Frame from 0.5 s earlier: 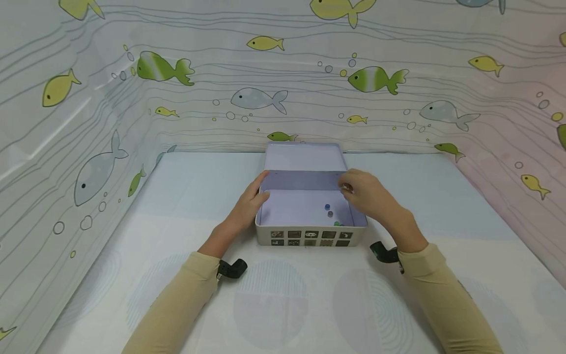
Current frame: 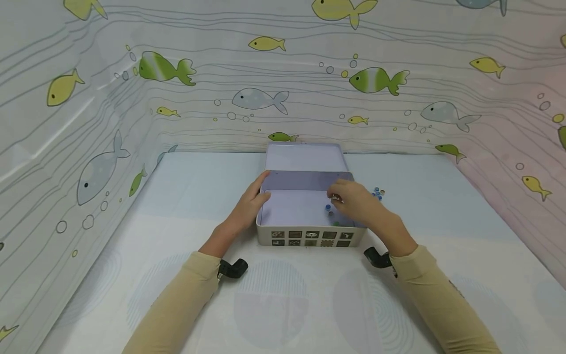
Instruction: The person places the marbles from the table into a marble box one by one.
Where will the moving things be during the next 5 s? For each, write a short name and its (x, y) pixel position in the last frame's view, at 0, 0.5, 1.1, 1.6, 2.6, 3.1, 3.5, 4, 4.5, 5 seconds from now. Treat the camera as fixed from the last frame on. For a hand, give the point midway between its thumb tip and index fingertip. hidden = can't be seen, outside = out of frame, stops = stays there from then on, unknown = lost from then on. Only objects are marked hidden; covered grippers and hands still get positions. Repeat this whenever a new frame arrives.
right hand: (326, 202) (317, 207) (319, 213) (317, 208) (332, 191) (343, 182) (352, 181) (364, 185) (371, 192) (370, 197)

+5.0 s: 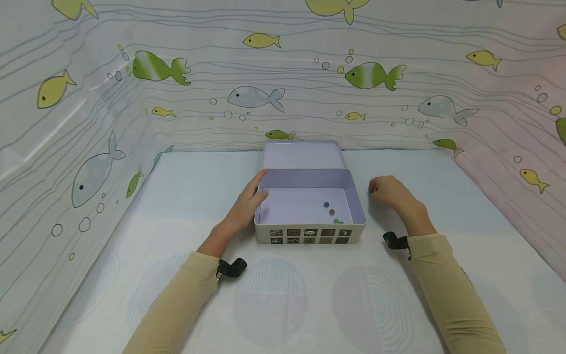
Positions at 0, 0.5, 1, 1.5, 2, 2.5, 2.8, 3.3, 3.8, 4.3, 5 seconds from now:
green glass marble: hidden hidden hidden (366, 183) (357, 180) (342, 189) (333, 195) (326, 202) hidden hidden hidden
right hand: (368, 194) (366, 201) (365, 193) (360, 186) (348, 182) (331, 192) (322, 200) (316, 206) (318, 211) (317, 205) (326, 194)

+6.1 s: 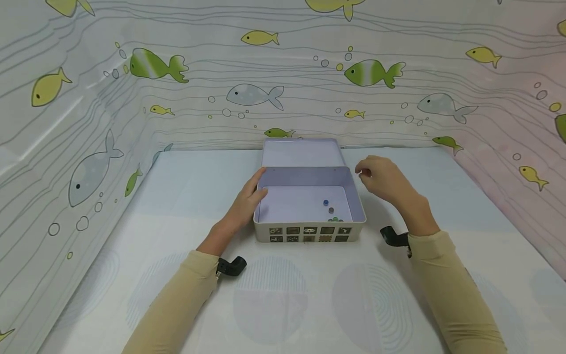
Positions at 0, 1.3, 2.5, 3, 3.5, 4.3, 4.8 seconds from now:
blue glass marble: hidden hidden hidden hidden (359, 176) (333, 193) (321, 201)
right hand: (356, 174) (372, 190) (372, 188) (367, 184) (352, 178) (322, 196) (314, 206)

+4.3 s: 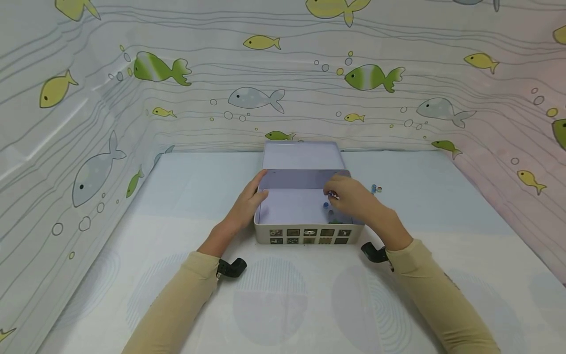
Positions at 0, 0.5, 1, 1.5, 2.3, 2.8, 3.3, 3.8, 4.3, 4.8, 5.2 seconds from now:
blue glass marble: (333, 195) (322, 203) (318, 209) (313, 213) stops
right hand: (323, 198) (314, 208) (313, 212) (310, 206) (334, 176) (354, 175) (363, 185) (362, 194) (367, 194) (368, 197) (365, 191)

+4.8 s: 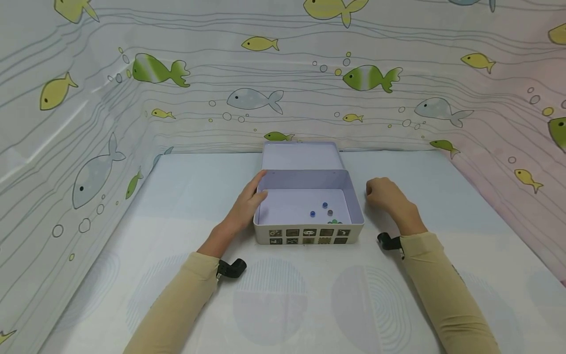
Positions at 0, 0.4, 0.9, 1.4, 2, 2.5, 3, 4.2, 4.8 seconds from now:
blue glass marble: hidden hidden (363, 178) (349, 180) (329, 195) (323, 202) (317, 215) stops
right hand: (367, 196) (364, 191) (356, 180) (339, 182) (320, 199) (315, 207) (316, 210) (323, 191) (338, 179)

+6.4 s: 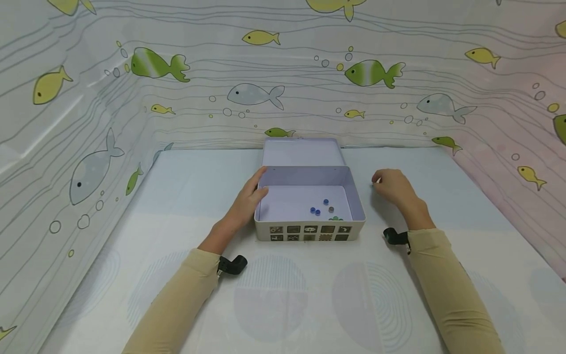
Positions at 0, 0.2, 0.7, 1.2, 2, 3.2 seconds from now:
light blue glass marble: hidden hidden hidden hidden (364, 177) (333, 190)
right hand: (373, 184) (371, 186) (372, 189) (371, 191) (357, 178) (323, 193)

